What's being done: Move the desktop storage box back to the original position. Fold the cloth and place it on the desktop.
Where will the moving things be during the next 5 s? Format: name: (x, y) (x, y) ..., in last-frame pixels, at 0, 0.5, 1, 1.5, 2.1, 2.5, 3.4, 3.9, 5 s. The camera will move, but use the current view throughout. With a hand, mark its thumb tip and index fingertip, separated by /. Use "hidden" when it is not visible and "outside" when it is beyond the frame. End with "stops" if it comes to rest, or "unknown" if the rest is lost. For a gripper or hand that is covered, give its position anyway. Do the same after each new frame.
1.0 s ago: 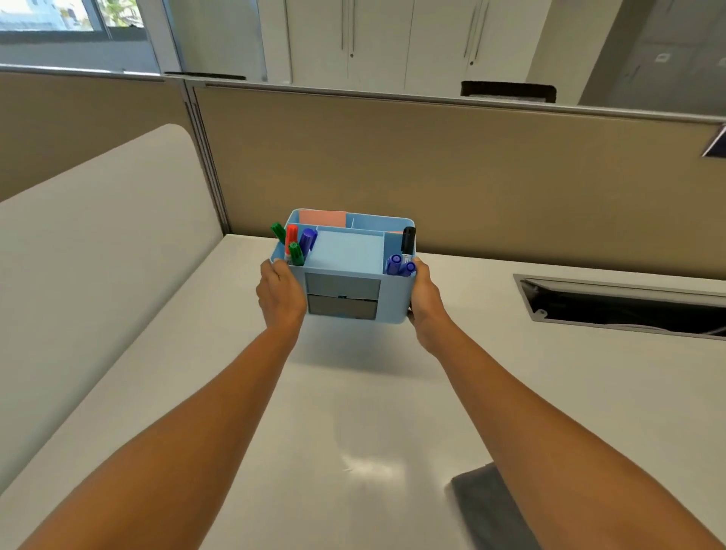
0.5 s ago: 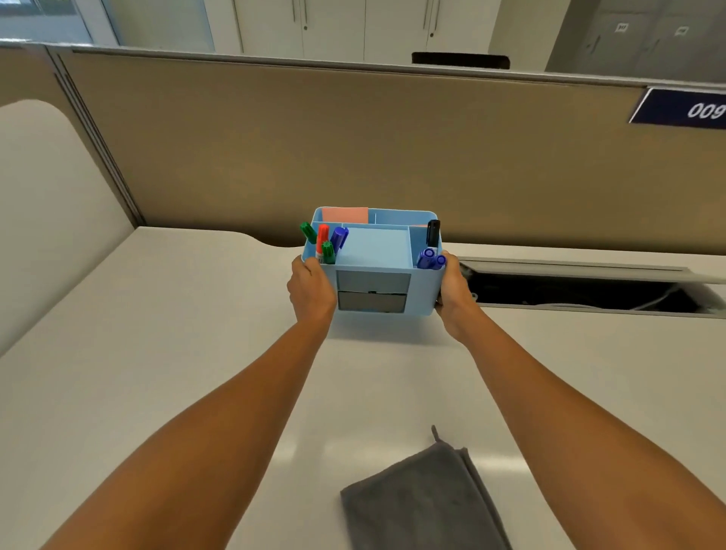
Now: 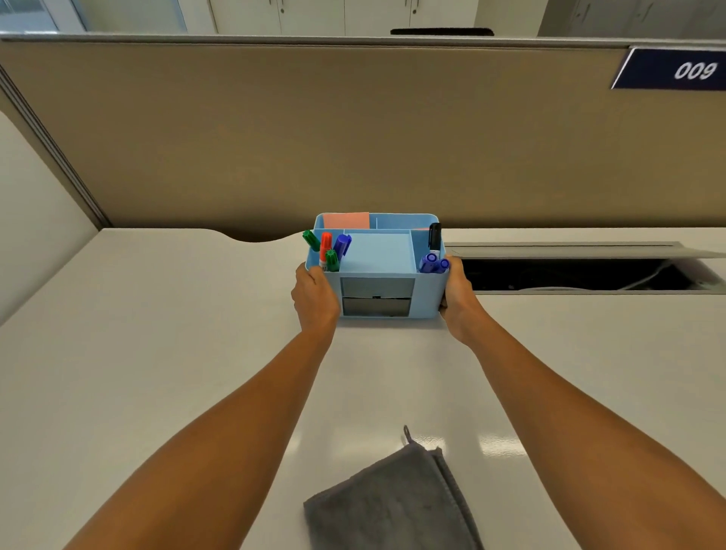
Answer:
folded gray cloth: (392, 507) (392, 507) (392, 507) (392, 507) (401, 528) (401, 528) (436, 535) (652, 437) outside
left hand: (310, 265)/(313, 268) (311, 269)/(312, 269) (322, 281)/(307, 278) (355, 404)/(325, 366) (379, 547)/(331, 484) outside/(344, 501) (412, 542)/(412, 492) (670, 412)/(654, 373) outside
right hand: (446, 257)/(426, 267) (447, 260)/(425, 270) (463, 268)/(439, 272) (433, 379)/(432, 356) outside/(417, 498) outside/(432, 500) (488, 535)/(475, 489) outside/(703, 385) outside

